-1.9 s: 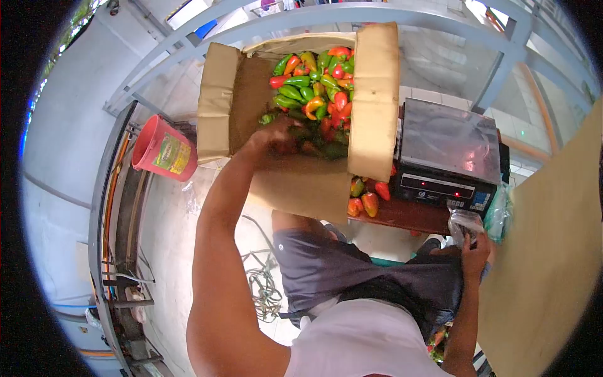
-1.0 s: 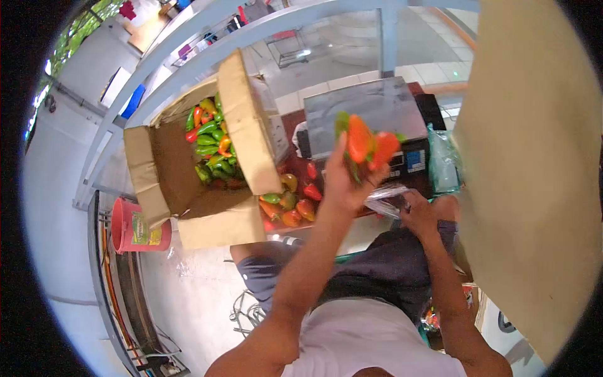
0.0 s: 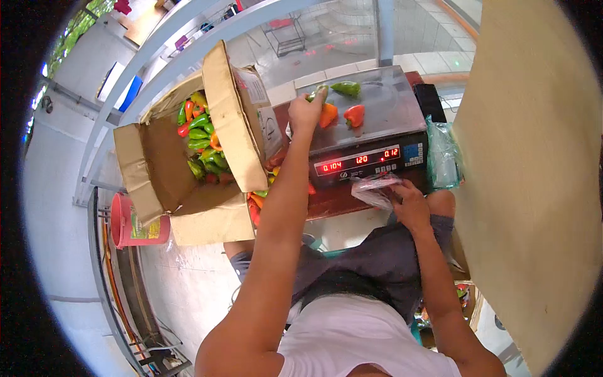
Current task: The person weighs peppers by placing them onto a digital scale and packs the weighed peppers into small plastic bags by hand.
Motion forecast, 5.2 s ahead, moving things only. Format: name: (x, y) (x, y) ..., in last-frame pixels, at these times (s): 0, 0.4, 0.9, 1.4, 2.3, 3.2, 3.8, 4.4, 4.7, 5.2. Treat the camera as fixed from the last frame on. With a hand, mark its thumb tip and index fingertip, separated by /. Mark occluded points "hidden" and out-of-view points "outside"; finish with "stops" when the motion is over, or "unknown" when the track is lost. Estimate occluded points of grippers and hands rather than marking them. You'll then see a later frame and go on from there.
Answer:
clear plastic bag: (375, 190) (375, 190) (374, 187) (373, 197) (374, 197) (372, 192) (375, 194) (375, 183) (378, 181) (388, 191)
red pepper: (354, 116) (354, 116) (354, 116) (354, 116) (354, 116) (354, 116) (354, 116) (354, 116) (381, 111) (370, 208)
small yellow-green pepper: hidden hidden hidden hidden hidden (176, 134) (359, 99) (370, 141) (375, 163) (382, 198)
left hand: (323, 93)/(308, 96) (316, 87)/(310, 93) (318, 90)/(309, 91) (321, 94)/(309, 93) (186, 156)/(182, 154) (181, 142)/(175, 131) (357, 101)/(352, 94) (359, 112)/(356, 105) (381, 123)/(381, 108) (360, 215)/(375, 207)

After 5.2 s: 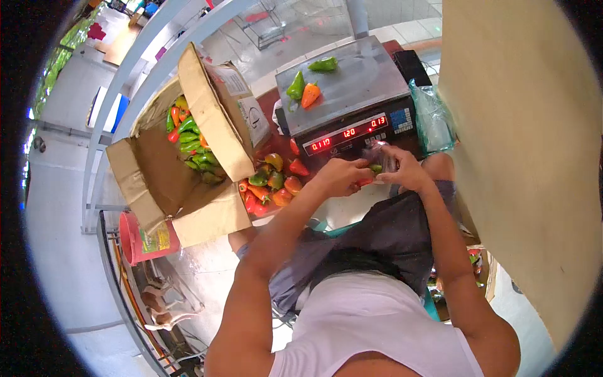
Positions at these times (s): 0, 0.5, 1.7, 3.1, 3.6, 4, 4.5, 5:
clear plastic bag: (380, 160) (381, 159) (359, 168) (353, 137) (383, 138) (373, 157) (358, 170) (312, 323)
orange pepper: (310, 95) (310, 95) (357, 143) hidden hidden hidden hidden hidden
red pepper: (365, 181) (374, 164) hidden hidden hidden hidden hidden hidden
green pepper: (296, 87) (296, 87) (353, 167) hidden hidden hidden hidden hidden
small yellow-green pepper: (375, 169) (381, 147) hidden hidden hidden hidden hidden hidden
left hand: (355, 189)/(369, 178) (368, 175)/(380, 160) (352, 150)/(363, 151) (330, 68)/(331, 52) (381, 152)/(372, 142) (350, 157)/(348, 150) (372, 155)/(363, 130) (264, 224)/(231, 208)
right hand: (381, 179)/(381, 147) (386, 172)/(376, 142) (368, 165)/(354, 132) (374, 136)/(363, 106) (388, 141)/(386, 109) (404, 143)/(398, 135) (366, 161)/(364, 147) (301, 313)/(278, 287)

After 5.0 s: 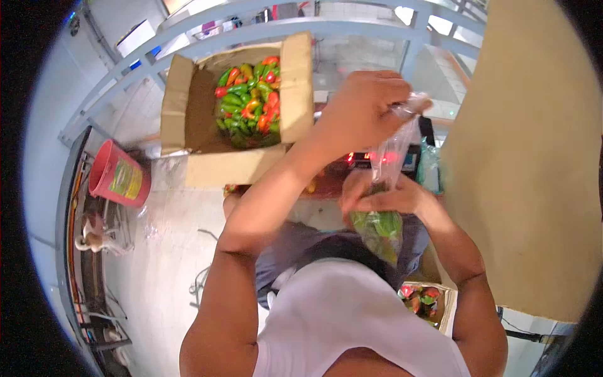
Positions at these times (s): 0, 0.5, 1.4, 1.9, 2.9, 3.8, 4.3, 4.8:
clear plastic bag: (382, 209) (353, 273) (365, 158) (355, 219) (368, 248) (370, 179) (378, 201) (401, 212)
left hand: (420, 108)/(398, 103) (347, 238)/(339, 225) (368, 241)/(372, 243) (338, 191)/(340, 192) (348, 228)/(351, 223) (379, 196)/(381, 184) (382, 216)/(383, 203) (396, 205)/(393, 191)
right hand: (364, 212)/(339, 199) (339, 259)/(327, 256) (383, 193)/(388, 192) (369, 192)/(370, 192) (364, 243)/(332, 180) (385, 186)/(382, 186) (385, 220)/(384, 213) (428, 221)/(432, 204)

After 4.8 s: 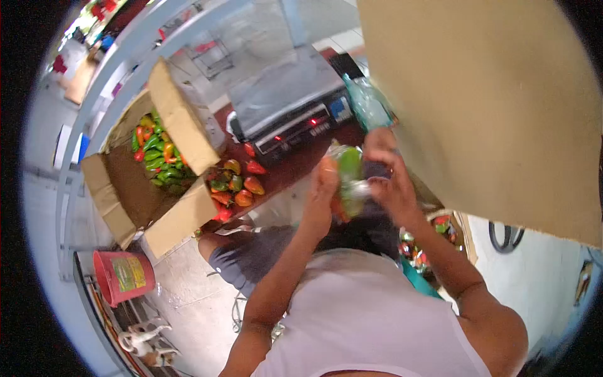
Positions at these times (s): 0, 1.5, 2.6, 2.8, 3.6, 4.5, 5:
clear plastic bag: hidden hidden (361, 96) (360, 108) (314, 158) (307, 160) (295, 166)
left hand: (335, 177)/(329, 159) (365, 158)/(367, 150) (380, 117)/(381, 113) (322, 144)/(320, 135) (305, 184)/(306, 183) (304, 191)/(305, 198) (305, 202)/(302, 204)
right hand: (376, 182)/(374, 155) (375, 116)/(379, 116) (391, 81)/(390, 77) (366, 101)/(362, 96) (304, 144)/(304, 139) (308, 150)/(308, 145) (302, 142)/(300, 133)

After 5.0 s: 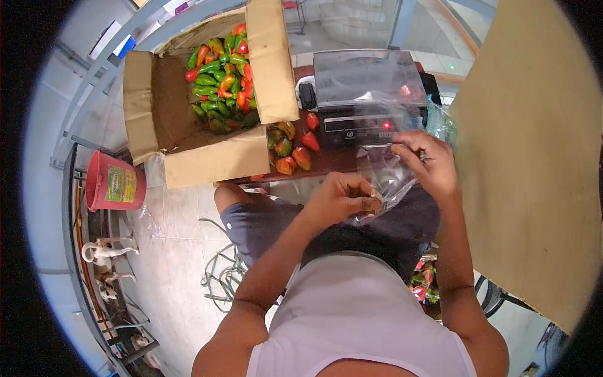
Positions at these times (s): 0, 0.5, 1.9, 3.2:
clear plastic bag: (384, 165) (358, 134) (361, 177) (384, 185)
left hand: (378, 202)/(372, 203) (379, 202)/(364, 197) (343, 174)/(334, 176) (369, 189)/(364, 179)
right hand: (402, 146)/(405, 137) (388, 184)/(385, 186) (396, 172)/(399, 173) (401, 170)/(402, 153)

